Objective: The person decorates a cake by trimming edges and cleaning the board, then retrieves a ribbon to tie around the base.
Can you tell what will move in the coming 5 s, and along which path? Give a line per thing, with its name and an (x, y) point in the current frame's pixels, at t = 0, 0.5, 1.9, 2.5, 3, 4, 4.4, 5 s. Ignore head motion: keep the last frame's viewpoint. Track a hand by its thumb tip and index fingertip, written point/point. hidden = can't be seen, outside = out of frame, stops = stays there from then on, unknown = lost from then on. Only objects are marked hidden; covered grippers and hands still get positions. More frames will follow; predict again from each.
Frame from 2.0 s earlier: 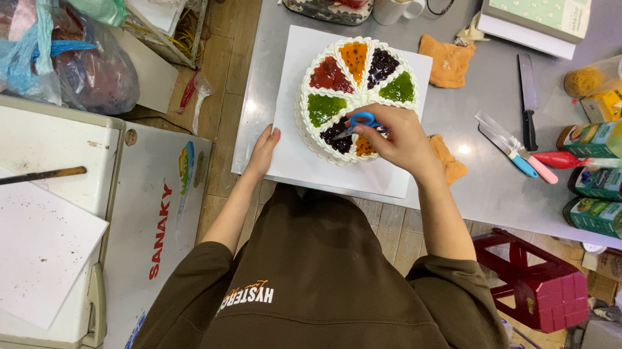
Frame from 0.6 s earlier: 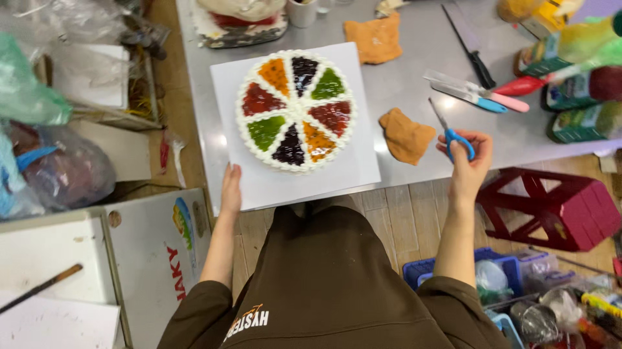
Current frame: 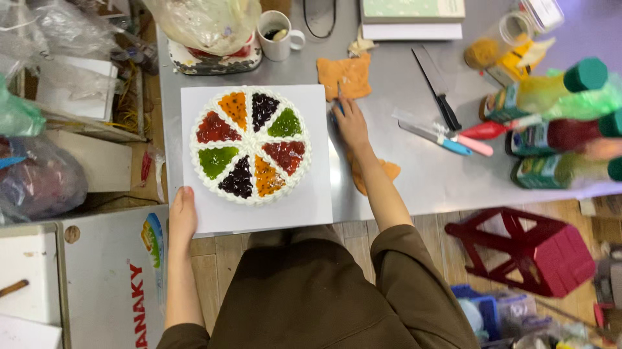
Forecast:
fruit-topped cake on white board: (251, 144) (243, 148) (244, 130) (245, 133) (247, 132) (245, 132) (246, 132) (250, 132)
blue-handled scissors: (340, 103) (361, 114) (208, 118) (228, 111) (205, 127) (228, 111) (230, 110) (264, 94)
left hand: (186, 188)/(188, 188) (192, 202)/(194, 201) (185, 186)/(197, 180) stops
right hand: (339, 116)/(335, 107) (364, 113)/(367, 107) (207, 117)/(213, 104) (226, 107)/(234, 97) (203, 128)/(211, 118) (226, 111)/(234, 100) (229, 110)/(237, 98) (258, 89)/(273, 89)

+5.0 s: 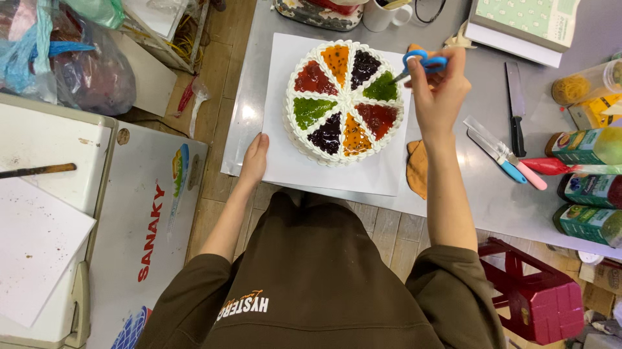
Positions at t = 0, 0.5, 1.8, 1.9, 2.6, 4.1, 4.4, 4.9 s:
blue-handled scissors: (416, 65) (408, 78) (401, 79) (403, 78) (470, 108) (433, 88) (439, 107) (447, 153)
left hand: (264, 134)/(270, 132) (265, 134)/(267, 131) (262, 132)/(269, 131) (261, 133)/(270, 131) (263, 132)/(263, 131) (257, 130)/(257, 133) (256, 129)/(256, 130) (258, 125)/(266, 126)
right hand: (413, 58)/(429, 63) (403, 66)/(415, 79) (401, 66)/(410, 75) (404, 67)/(414, 75) (495, 96)/(497, 99) (451, 104)/(447, 89) (452, 111)/(458, 97) (469, 160)/(482, 156)

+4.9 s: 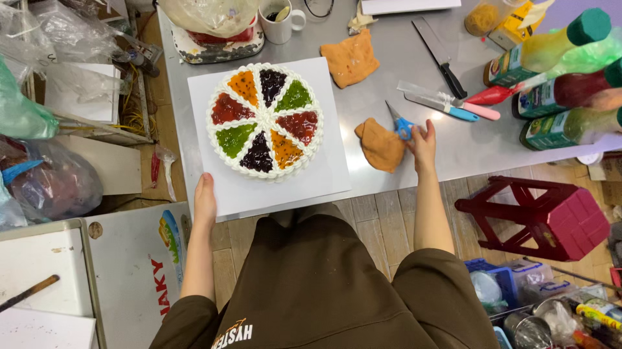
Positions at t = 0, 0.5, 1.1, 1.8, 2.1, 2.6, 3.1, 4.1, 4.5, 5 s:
fruit-topped cake on white board: (265, 120) (262, 117) (257, 119) (302, 117) stops
pink-handled long spatula: (454, 102) (454, 102) (454, 102) (447, 101) (454, 100) (397, 131) (399, 143) (436, 141) (396, 121) (414, 166)
crumpled orange cloth: (380, 145) (380, 145) (380, 145) (380, 145) (390, 146) (395, 143) (388, 146) (371, 127) (388, 134) (376, 135)
left hand: (204, 173)/(217, 170) (205, 170)/(216, 168) (184, 205)/(203, 199) (381, 181)/(366, 171) (389, 163)/(379, 162) (403, 151)/(402, 145) (392, 148)/(391, 144) (378, 142)/(361, 146) (398, 151)/(396, 146) (382, 139)/(381, 135)
right hand: (414, 124)/(427, 116) (362, 179)/(357, 174) (417, 163)/(415, 156) (480, 120)/(478, 109) (475, 127)/(480, 117) (403, 160)/(394, 173) (408, 169)/(405, 184) (431, 180)/(433, 171) (393, 159)/(394, 156) (414, 193)/(407, 193)

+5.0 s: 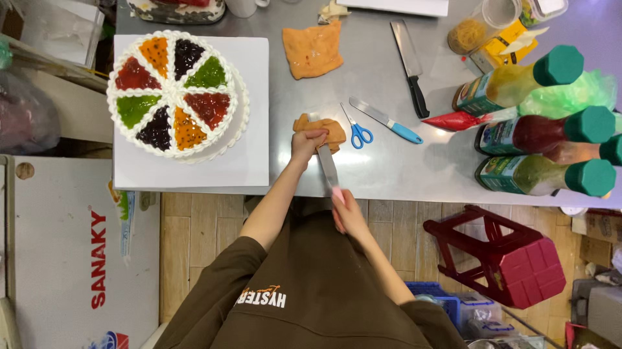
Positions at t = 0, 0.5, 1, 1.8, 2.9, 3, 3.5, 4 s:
pink-handled long spatula: (328, 169) (366, 157) (316, 119) (344, 175) (323, 113) (320, 114) (345, 168) (370, 183)
crumpled orange cloth: (320, 131) (313, 126) (310, 134) (314, 128) (326, 133) (327, 137) (335, 131) (302, 112)
left hand: (325, 136)/(326, 131) (323, 134)/(310, 126) (326, 148)/(329, 144) (328, 129)/(328, 125) (338, 155)/(337, 151) (338, 152)/(337, 146) (340, 138)/(341, 133) (309, 115)/(291, 106)
right hand: (335, 197)/(331, 196) (369, 204)/(367, 199) (320, 159)/(319, 159) (354, 214)/(357, 214) (327, 168)/(334, 166) (327, 170)/(334, 158) (346, 194)/(349, 199) (385, 221)/(386, 225)

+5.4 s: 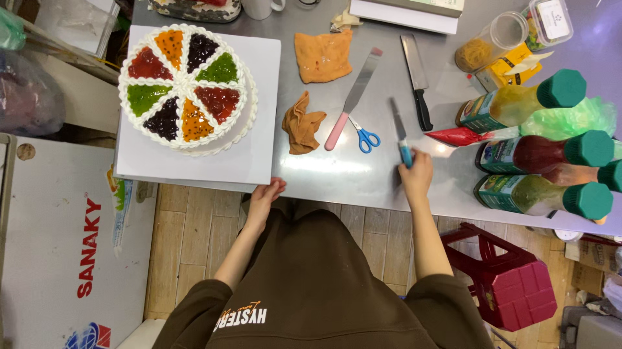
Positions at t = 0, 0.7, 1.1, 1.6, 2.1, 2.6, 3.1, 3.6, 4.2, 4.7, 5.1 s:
blue-handled scissors: (363, 136) (363, 136) (363, 136) (363, 136) (363, 136) (363, 136) (363, 136) (363, 136) (358, 143) (308, 158) (316, 179)
pink-handled long spatula: (354, 98) (354, 98) (354, 98) (354, 98) (354, 98) (354, 98) (354, 98) (373, 74) (381, 87) stops
blue-handled small spatula: (401, 136) (312, 160) (312, 168) (343, 197) (353, 154) (360, 128) (397, 88) stops
left hand: (275, 183)/(279, 181) (314, 153)/(315, 151) (312, 145)/(315, 140) (313, 141)/(316, 138) (316, 139)/(314, 131) (274, 196)/(266, 183) (269, 204)/(266, 194) (274, 202)/(274, 194) (284, 198)/(284, 194) (297, 181)/(292, 158) (299, 161)/(306, 139)
right hand: (405, 164)/(414, 148) (314, 167)/(310, 171) (320, 181)/(320, 190) (355, 224)/(352, 232) (356, 187)/(368, 167) (356, 150)/(371, 132) (355, 118)/(369, 99) (375, 122)/(386, 101) (358, 152)/(367, 138) (316, 163)/(313, 146) (324, 184)/(320, 167)

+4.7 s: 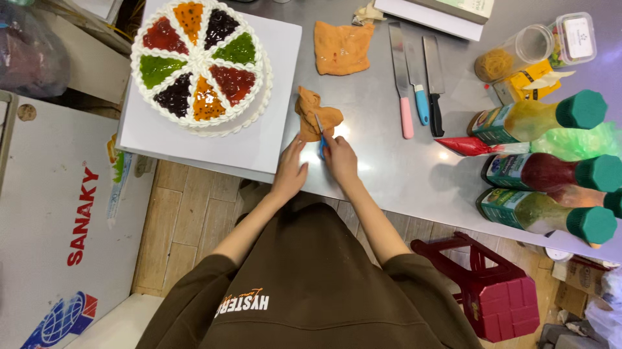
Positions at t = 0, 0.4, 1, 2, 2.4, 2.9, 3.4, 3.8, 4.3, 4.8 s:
fruit-topped cake on white board: (199, 65) (199, 65) (199, 65) (199, 65) (199, 65) (187, 81) (162, 89) stops
blue-handled scissors: (323, 141) (326, 164) (332, 150) (390, 117) (375, 105) (375, 105) (375, 105) (375, 105) hidden hidden
crumpled orange cloth: (316, 115) (317, 115) (320, 113) (331, 101) (331, 101) (331, 101) (331, 101) (331, 101) (331, 101) hidden
left hand: (305, 164)/(303, 140) (309, 145)/(319, 123) (310, 148)/(321, 120) (321, 175)/(317, 146) (199, 191)/(199, 178) (155, 154)/(169, 150) (147, 166)/(172, 165) (140, 218)/(157, 210) (218, 288)/(224, 275) outside/(337, 335)
right hand: (326, 149)/(325, 131) (331, 172)/(329, 154) (340, 151)/(333, 147) (391, 123)/(396, 115) (345, 143)/(347, 133) (268, 166)/(263, 160) (271, 190)/(278, 179) (155, 238)/(148, 235) (256, 325)/(250, 325) (355, 297)/(352, 304)

